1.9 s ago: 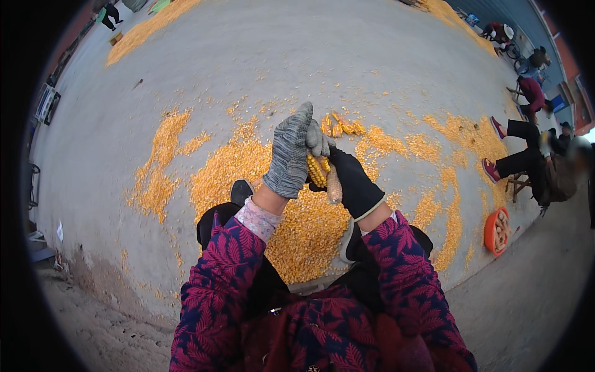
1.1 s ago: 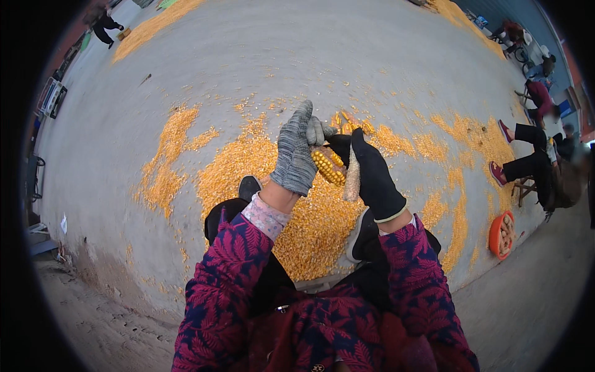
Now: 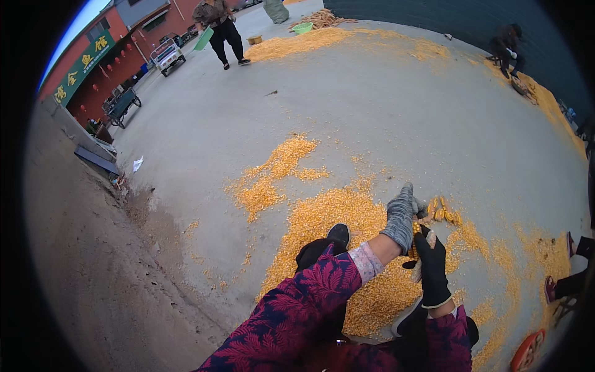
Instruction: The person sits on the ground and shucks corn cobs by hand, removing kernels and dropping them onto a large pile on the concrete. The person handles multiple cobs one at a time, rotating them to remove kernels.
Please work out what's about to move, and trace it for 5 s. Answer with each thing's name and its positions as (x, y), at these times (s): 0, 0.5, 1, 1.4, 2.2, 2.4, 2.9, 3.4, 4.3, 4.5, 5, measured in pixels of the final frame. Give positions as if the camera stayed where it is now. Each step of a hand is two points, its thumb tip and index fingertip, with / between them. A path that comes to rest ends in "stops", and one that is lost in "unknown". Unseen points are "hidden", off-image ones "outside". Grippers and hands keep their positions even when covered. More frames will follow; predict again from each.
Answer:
long corn cob with reddish core: (417, 232) (426, 248) (420, 228) (427, 230) (425, 223) (423, 217) (426, 211) (430, 213) (428, 208) (432, 212) (434, 208)
thin pale bare cob: (421, 260) (424, 261) (421, 254) (431, 250) (438, 252) (437, 248) (432, 234) (429, 239) (428, 236) (433, 238) (436, 238)
left hand: (407, 183)/(412, 204) (432, 200)/(427, 225) (407, 181)/(413, 202) (415, 183)/(424, 207) (403, 175)/(401, 200) (405, 175)/(414, 192) (428, 200)/(430, 200) (424, 196)/(430, 196) (437, 205)/(431, 199) (429, 202)/(426, 192) (445, 206)/(436, 198)
right hand: (419, 235)/(417, 226) (439, 223)/(426, 226) (425, 229)/(425, 224) (439, 220)/(431, 220) (445, 223)/(438, 218) (429, 230)/(432, 221) (424, 228)/(433, 216) (423, 232)/(438, 217) (422, 233)/(440, 216) (427, 231)/(443, 216) (425, 232)/(445, 215)

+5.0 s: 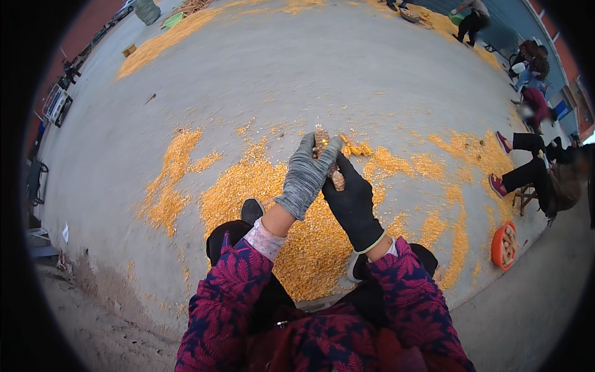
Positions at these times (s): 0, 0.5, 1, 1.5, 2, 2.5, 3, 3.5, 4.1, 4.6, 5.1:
long corn cob with reddish core: (324, 149) (331, 149) (340, 154) (327, 170) (318, 177) (320, 178) (325, 175) (328, 179) (331, 181) (330, 186) (325, 185)
thin pale bare cob: (337, 179) (343, 180) (355, 195) (349, 202) (339, 204) (340, 206) (346, 200) (339, 207) (344, 207) (343, 199) (340, 181)
left hand: (334, 143)/(324, 138) (332, 143)/(320, 135) (327, 142)/(333, 138) (323, 139)/(333, 138) (316, 132)/(324, 141) (310, 131)/(318, 141) (310, 130)/(319, 138) (317, 136)/(320, 138) (323, 137)/(328, 140) (327, 143)/(331, 142) (321, 143)/(326, 143)
right hand: (322, 178)/(338, 153) (327, 180)/(342, 151) (348, 166)/(340, 157) (335, 173)/(334, 183) (328, 178)/(322, 183) (329, 175)/(323, 179) (337, 166)/(332, 167) (338, 166)/(327, 171) (339, 167)/(333, 166) (330, 171)/(330, 170) (326, 173)/(327, 171)

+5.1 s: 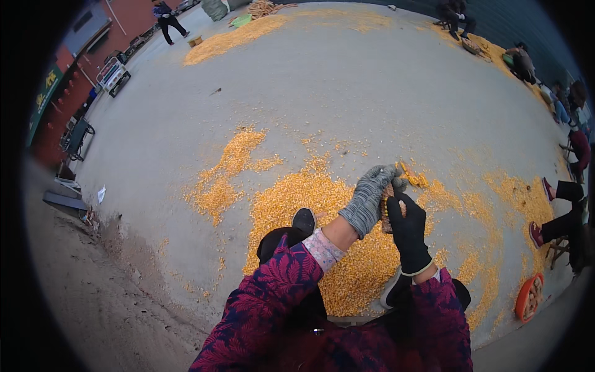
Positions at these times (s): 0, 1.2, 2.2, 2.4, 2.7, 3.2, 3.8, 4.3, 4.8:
long corn cob with reddish core: (387, 210) (389, 212) (390, 210) (386, 196) (381, 196) (445, 207) hidden hidden hidden
thin pale bare cob: (402, 208) (399, 213) (400, 234) (414, 220) (408, 231) (448, 249) (447, 343) (441, 331) hidden
left hand: (389, 170)/(394, 170) (394, 175)/(396, 175) (392, 170)/(394, 171) (379, 158)/(381, 159) (370, 158)/(376, 159) (366, 158)/(377, 161) (371, 177)/(381, 179) stops
right hand: (391, 199)/(391, 197) (383, 203)/(389, 198) (398, 194)/(393, 193) (404, 190)/(403, 186) (400, 198)/(394, 198) (450, 215)/(444, 221) (452, 333)/(449, 335) (436, 328)/(440, 332) (451, 288)/(447, 287)

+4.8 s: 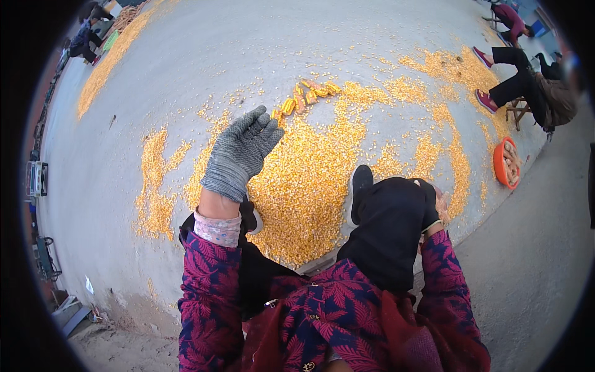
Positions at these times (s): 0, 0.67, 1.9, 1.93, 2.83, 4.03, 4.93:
thin pale bare cob: hidden hidden (328, 143) (328, 143) (334, 136) (337, 129) (332, 136)
short corn cob with yellow kernels: (276, 115) hidden hidden hidden (322, 114) (326, 131) (318, 127)
left hand: (245, 121)/(259, 111) (190, 138)/(208, 130) (308, 110)/(304, 93) (309, 110)/(304, 95) (312, 112)/(310, 100) (327, 142)/(318, 143) (317, 138)/(308, 133)
right hand: (411, 183)/(407, 184) (265, 127)/(273, 115) (311, 98)/(309, 97) (312, 99)/(310, 97) (312, 100)/(313, 94) (324, 99)/(314, 101) (322, 101)/(314, 107)

